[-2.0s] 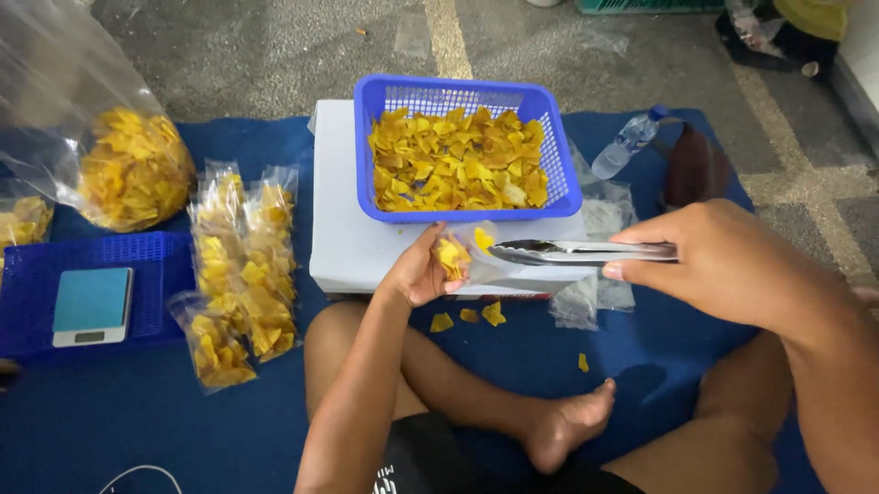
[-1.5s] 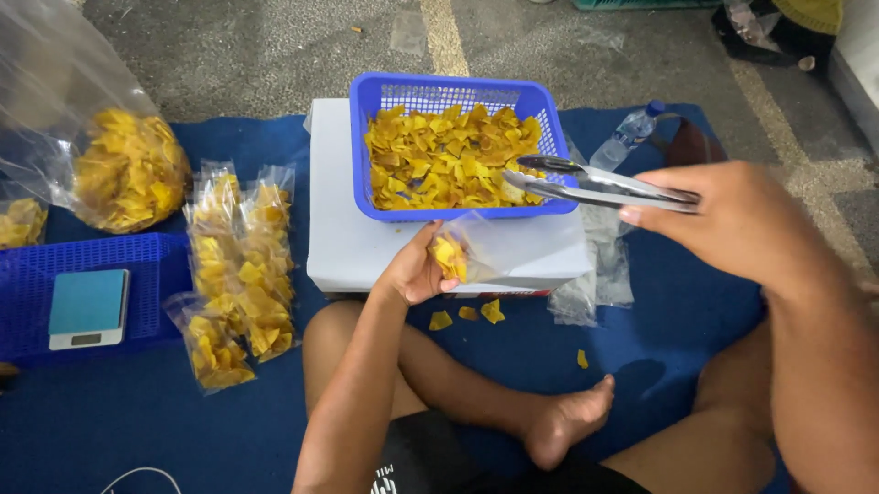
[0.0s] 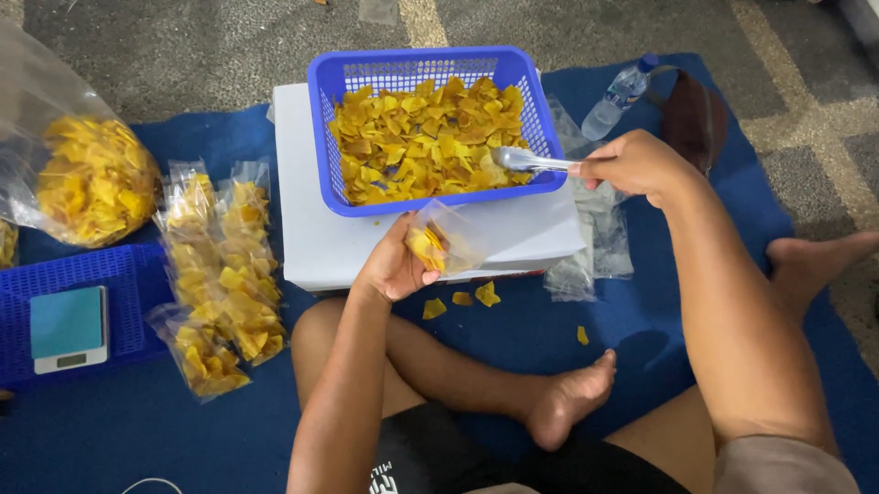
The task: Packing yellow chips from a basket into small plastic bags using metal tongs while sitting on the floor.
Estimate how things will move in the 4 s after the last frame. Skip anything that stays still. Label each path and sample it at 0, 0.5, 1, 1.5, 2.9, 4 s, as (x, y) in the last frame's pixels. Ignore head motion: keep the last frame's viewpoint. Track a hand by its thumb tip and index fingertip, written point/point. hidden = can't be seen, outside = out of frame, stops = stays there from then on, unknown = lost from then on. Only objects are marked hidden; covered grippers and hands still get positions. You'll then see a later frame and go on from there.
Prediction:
metal tongs: (547, 163) (577, 148) (569, 232) (565, 233) (587, 188) (491, 157)
pale yellow chip: (492, 163) (499, 142) (465, 221) (467, 219) (445, 237) (437, 240)
right hand: (580, 172)/(585, 185) (615, 166)/(613, 181) (616, 266)/(611, 237) (600, 262)/(599, 236) (632, 234)/(627, 198) (507, 173)/(512, 164)

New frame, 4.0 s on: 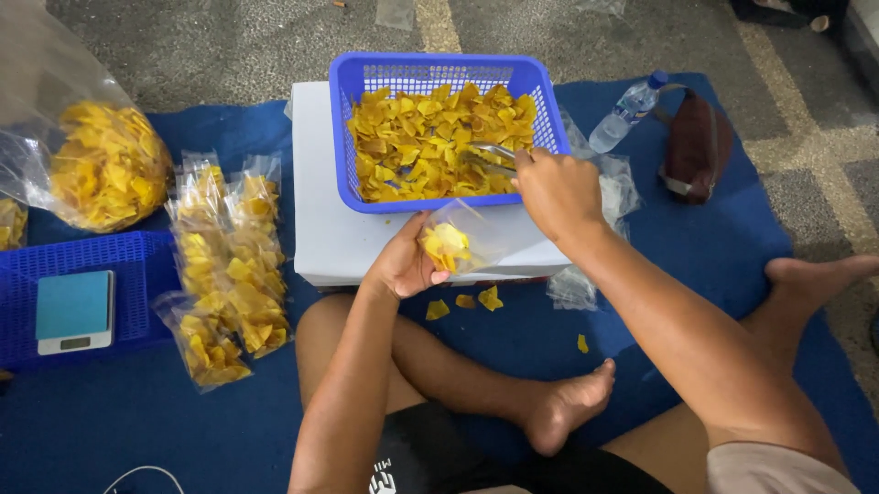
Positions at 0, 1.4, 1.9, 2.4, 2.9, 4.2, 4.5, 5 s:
metal tongs: (508, 161) (575, 259) (646, 177) (567, 154) (555, 140) (555, 141) stops
right hand: (523, 177)/(529, 169) (616, 289)/(617, 254) (673, 217)/(686, 179) (588, 180)/(596, 152) (581, 135)/(581, 145) (561, 164)/(588, 158) (566, 159)/(599, 165) (579, 155)/(583, 174)

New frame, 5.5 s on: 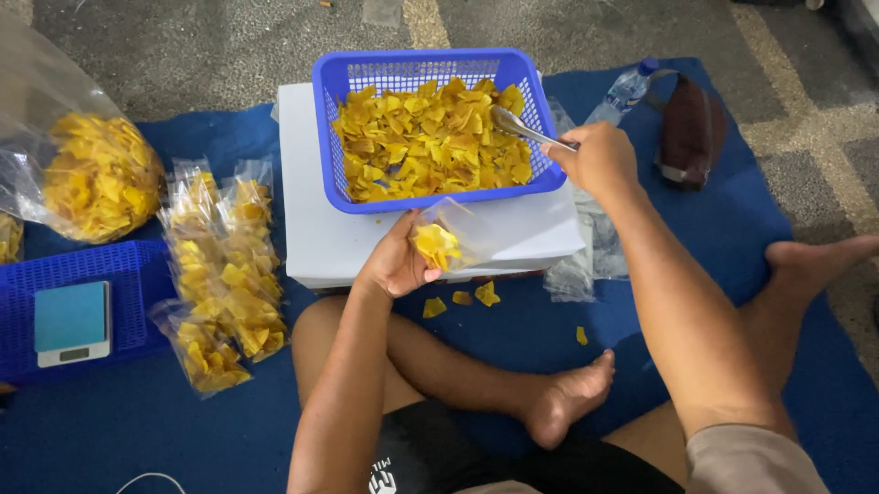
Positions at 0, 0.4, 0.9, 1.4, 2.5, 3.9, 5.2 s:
metal tongs: (541, 136) (560, 135) (582, 159) (601, 230) (567, 266) hidden (537, 122)
flat yellow chip: (483, 121) (494, 116) (501, 127) (489, 193) (462, 227) (439, 234) (442, 238)
right hand: (550, 151)/(559, 146) (576, 158)/(581, 151) (609, 184)/(606, 189) (640, 267)/(637, 240) (600, 305)/(615, 270) unknown

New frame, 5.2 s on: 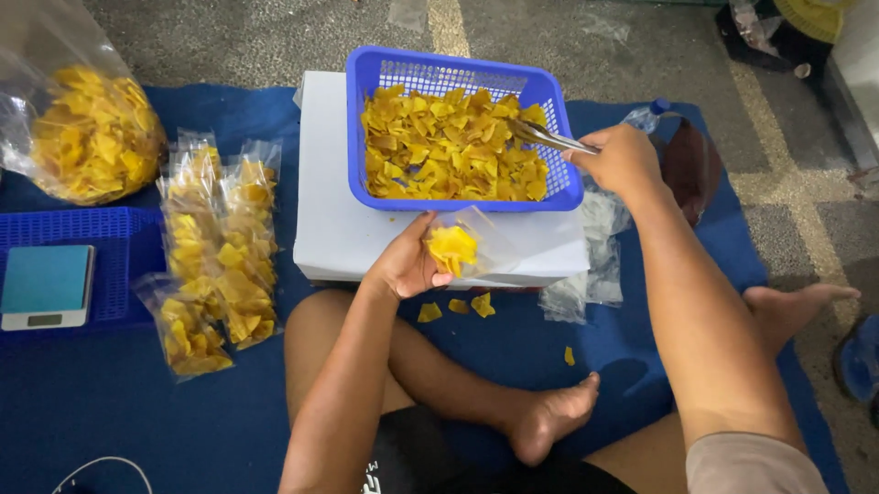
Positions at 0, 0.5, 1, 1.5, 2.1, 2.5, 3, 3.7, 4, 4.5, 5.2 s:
metal tongs: (560, 141) (579, 151) (630, 204) (617, 264) (564, 268) (577, 265) (565, 182) (522, 169) (531, 171) (545, 178) (557, 163)
oblong yellow chip: hidden (532, 119) (520, 171) (494, 240) (459, 244) hidden hidden hidden hidden hidden hidden
right hand: (571, 162)/(579, 150) (595, 173)/(597, 162) (671, 243)/(667, 211) (657, 302)/(660, 262) (601, 299)/(604, 261) (624, 299)/(624, 258) (597, 194)/(609, 218) (540, 180)/(545, 186) (548, 181)/(555, 194) (573, 190)/(575, 204) (581, 185)/(585, 183)

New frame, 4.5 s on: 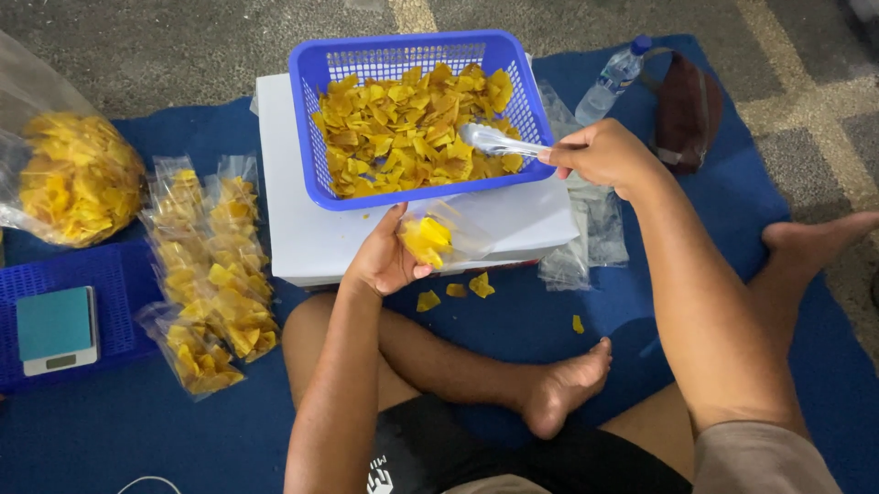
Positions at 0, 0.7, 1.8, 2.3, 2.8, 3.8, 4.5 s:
metal tongs: (519, 147) (531, 128) (503, 152) (509, 152) (505, 114) (528, 114) (504, 144)
right hand: (550, 156)/(554, 171) (558, 150)/(565, 146) (530, 164)/(542, 182) (536, 164)/(542, 172) (545, 139)/(538, 140) (554, 117)/(554, 147) (526, 155)/(540, 173)

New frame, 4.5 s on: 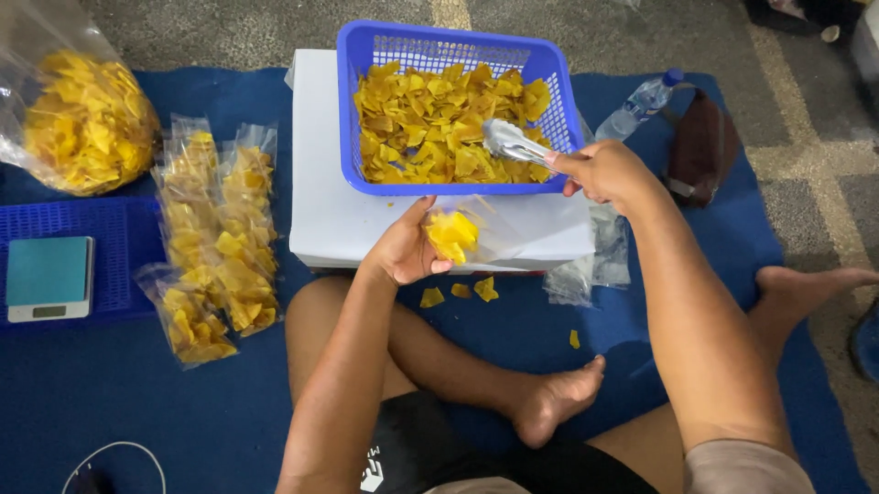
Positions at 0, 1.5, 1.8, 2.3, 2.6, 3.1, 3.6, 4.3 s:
metal tongs: (533, 150) (597, 162) (638, 211) (636, 260) (650, 267) (621, 259) stops
large curled yellow chips: (479, 134) (514, 111) (533, 156) (514, 207) (522, 211) (504, 216) stops
right hand: (553, 162)/(565, 181) (619, 179)/(622, 213) (679, 245)/(673, 248) (675, 300)/(678, 269) (690, 314)/(694, 280) (655, 296)/(672, 271) (655, 288)/(669, 263) (659, 288)/(666, 267)

